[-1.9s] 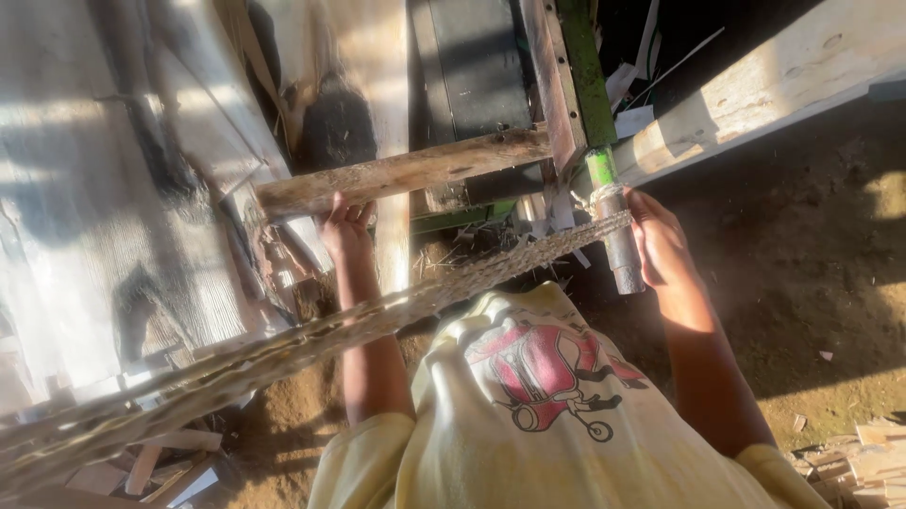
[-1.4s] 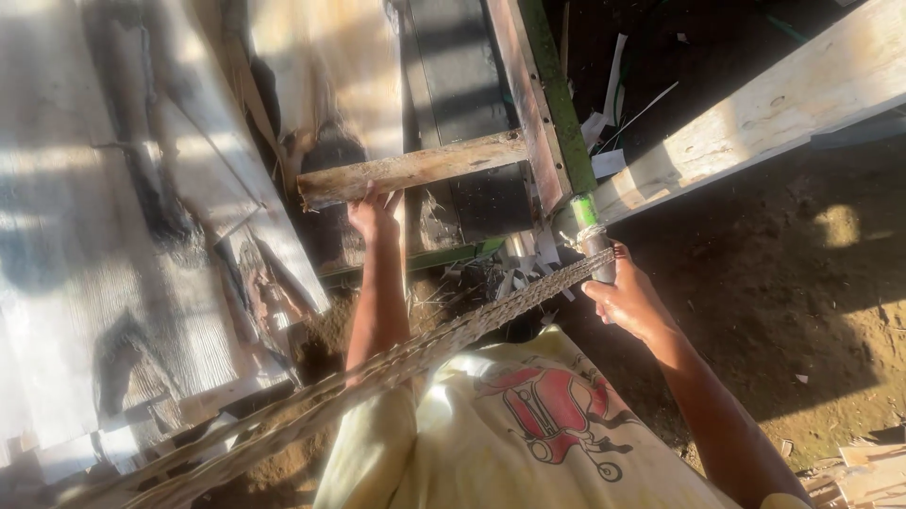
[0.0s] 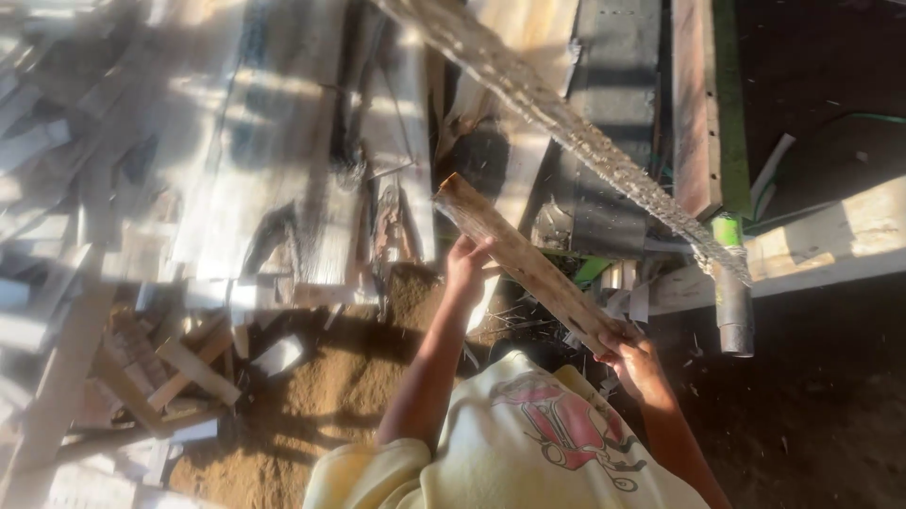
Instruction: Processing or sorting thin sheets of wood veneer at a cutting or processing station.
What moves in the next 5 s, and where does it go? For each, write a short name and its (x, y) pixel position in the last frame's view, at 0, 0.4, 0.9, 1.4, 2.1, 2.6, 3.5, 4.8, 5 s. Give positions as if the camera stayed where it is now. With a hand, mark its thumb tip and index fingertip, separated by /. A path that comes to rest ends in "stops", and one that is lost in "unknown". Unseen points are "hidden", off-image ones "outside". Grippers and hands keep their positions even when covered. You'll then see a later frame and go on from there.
narrow wood veneer strip: (531, 269) (512, 319) (370, 316) hidden hidden hidden hidden hidden hidden
wide forked veneer sheet with long tail: (517, 92) (517, 92) (517, 92) (517, 92) (517, 92) (576, 88) (564, 82) (602, 52) (608, 59)
left hand: (490, 238)/(487, 223) (397, 272)/(398, 270) (310, 322)/(316, 316) (213, 352)/(217, 350) (339, 289)/(319, 264) (399, 272)/(399, 257) (477, 253)/(477, 228) (568, 183)/(577, 184) (564, 217)/(573, 221)
right hand: (610, 333)/(607, 319) (599, 364)/(596, 351) (471, 329)/(466, 320) (314, 339)/(311, 319) (446, 284)/(457, 255) (540, 299)/(577, 293) (548, 295)/(563, 285) (581, 312)/(607, 276) (579, 305)/(603, 272)

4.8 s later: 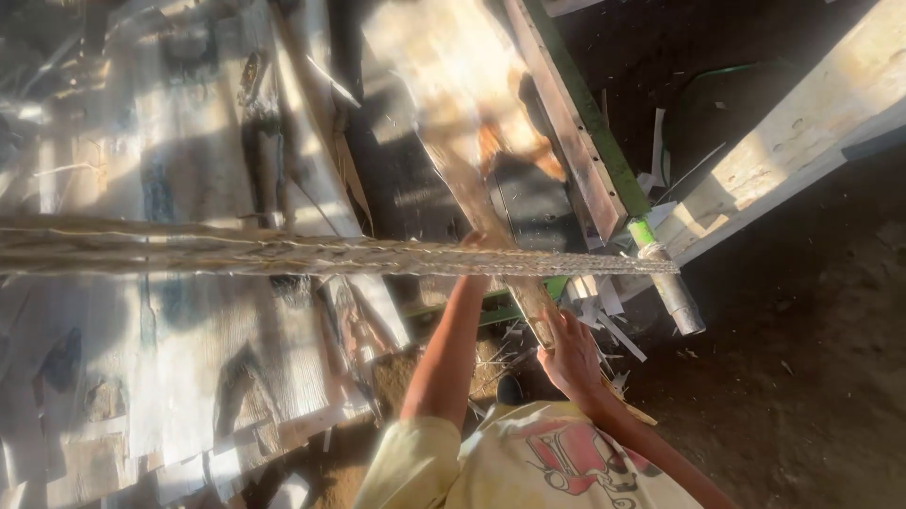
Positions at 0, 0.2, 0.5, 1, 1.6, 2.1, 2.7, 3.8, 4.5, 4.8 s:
wide forked veneer sheet with long tail: (456, 106) (464, 109) (471, 103) (472, 96) (463, 87) (464, 106) (470, 102) (461, 102) (471, 92) (468, 91)
green cutter blade lever with pipe handle: (580, 127) (580, 127) (580, 127) (580, 127) (595, 102) (583, 116) (586, 115) (570, 113) (589, 114) (592, 118)
left hand: (479, 227)/(486, 224) (489, 258)/(500, 257) (497, 263)/(491, 246) (500, 250)/(502, 241) (461, 246)/(445, 217) (459, 270)/(437, 237) (462, 255)/(442, 224) (473, 249)/(450, 220) (468, 235)/(466, 235) (454, 229)/(452, 224)
right hand: (541, 347)/(548, 303) (537, 340)/(544, 299) (540, 339)/(550, 294) (544, 329)/(549, 291) (645, 284)/(642, 253) (638, 287)/(642, 267) (641, 280)/(643, 260) (637, 270)/(636, 249) (644, 280)/(644, 275) (640, 277)/(642, 265)

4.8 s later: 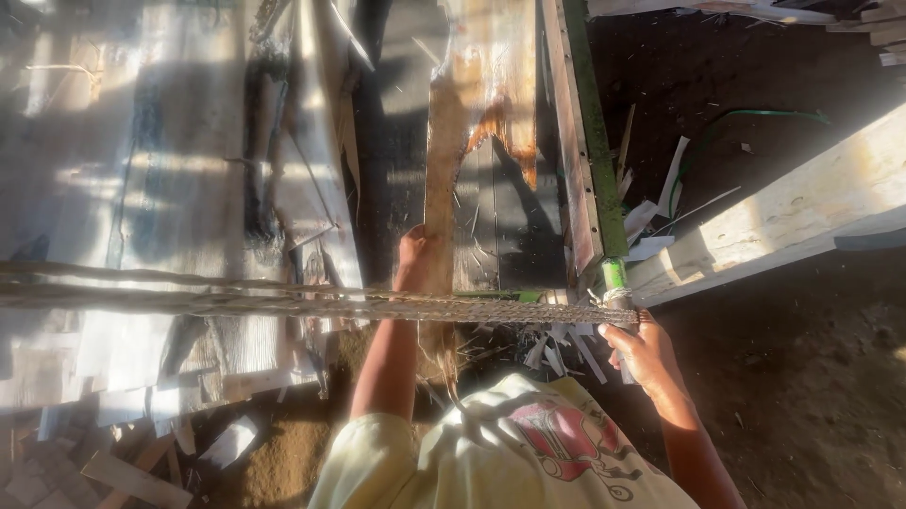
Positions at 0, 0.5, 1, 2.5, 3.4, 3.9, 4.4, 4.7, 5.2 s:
wide forked veneer sheet with long tail: (474, 99) (451, 111) (397, 122) (371, 144) (464, 223) (357, 225) (248, 275) (290, 220) (311, 204)
green cutter blade lever with pipe handle: (587, 156) (582, 159) (582, 163) (592, 193) (592, 193) (592, 193) (592, 193) (604, 197) (591, 184)
left hand: (436, 239)/(436, 232) (402, 253)/(408, 247) (379, 243)/(382, 245) (410, 246)/(406, 243) (430, 214)/(427, 218) (307, 243)/(315, 239) (201, 298)/(208, 293) (255, 227)/(251, 218) (286, 213)/(284, 220)
right hand: (604, 327)/(610, 315) (603, 332)/(609, 322) (604, 334)/(611, 323) (488, 360)/(494, 329) (761, 465)/(762, 451) (693, 378)/(695, 369) (631, 328)/(617, 309) (615, 343)/(627, 322) (618, 333)/(633, 315)

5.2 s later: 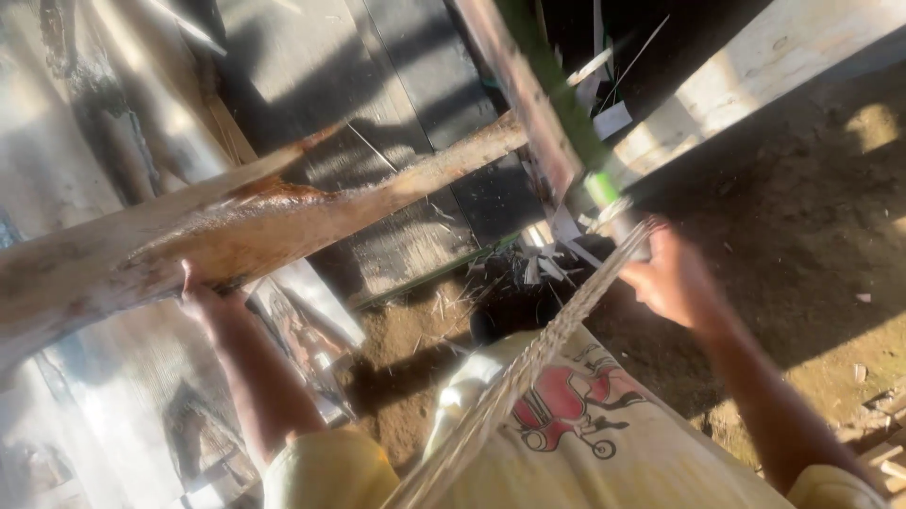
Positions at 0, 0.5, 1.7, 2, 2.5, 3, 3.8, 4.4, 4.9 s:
wide forked veneer sheet with long tail: (212, 233) (231, 252) (422, 236) (407, 241) (422, 231) (396, 227) (415, 226) (410, 226) (402, 243)
green cutter blade lever with pipe handle: (538, 99) (550, 104) (538, 118) (527, 120) (556, 57) (517, 99) (549, 74) (519, 83) (526, 91)
left hand: (188, 261)/(191, 265) (183, 281)/(180, 280) (472, 261)/(458, 259) (472, 260)/(461, 258) (469, 247)/(458, 244) (439, 247)/(442, 241) (468, 252)/(455, 246) (457, 253)/(468, 250) (437, 286)/(435, 277)
right hand: (619, 266)/(626, 235) (617, 279)/(626, 253) (596, 267)/(608, 246) (584, 266)/(598, 245) (642, 234)/(659, 193) (581, 258)/(592, 241) (620, 245)/(630, 211) (587, 245)/(601, 237) (580, 251)/(588, 224)

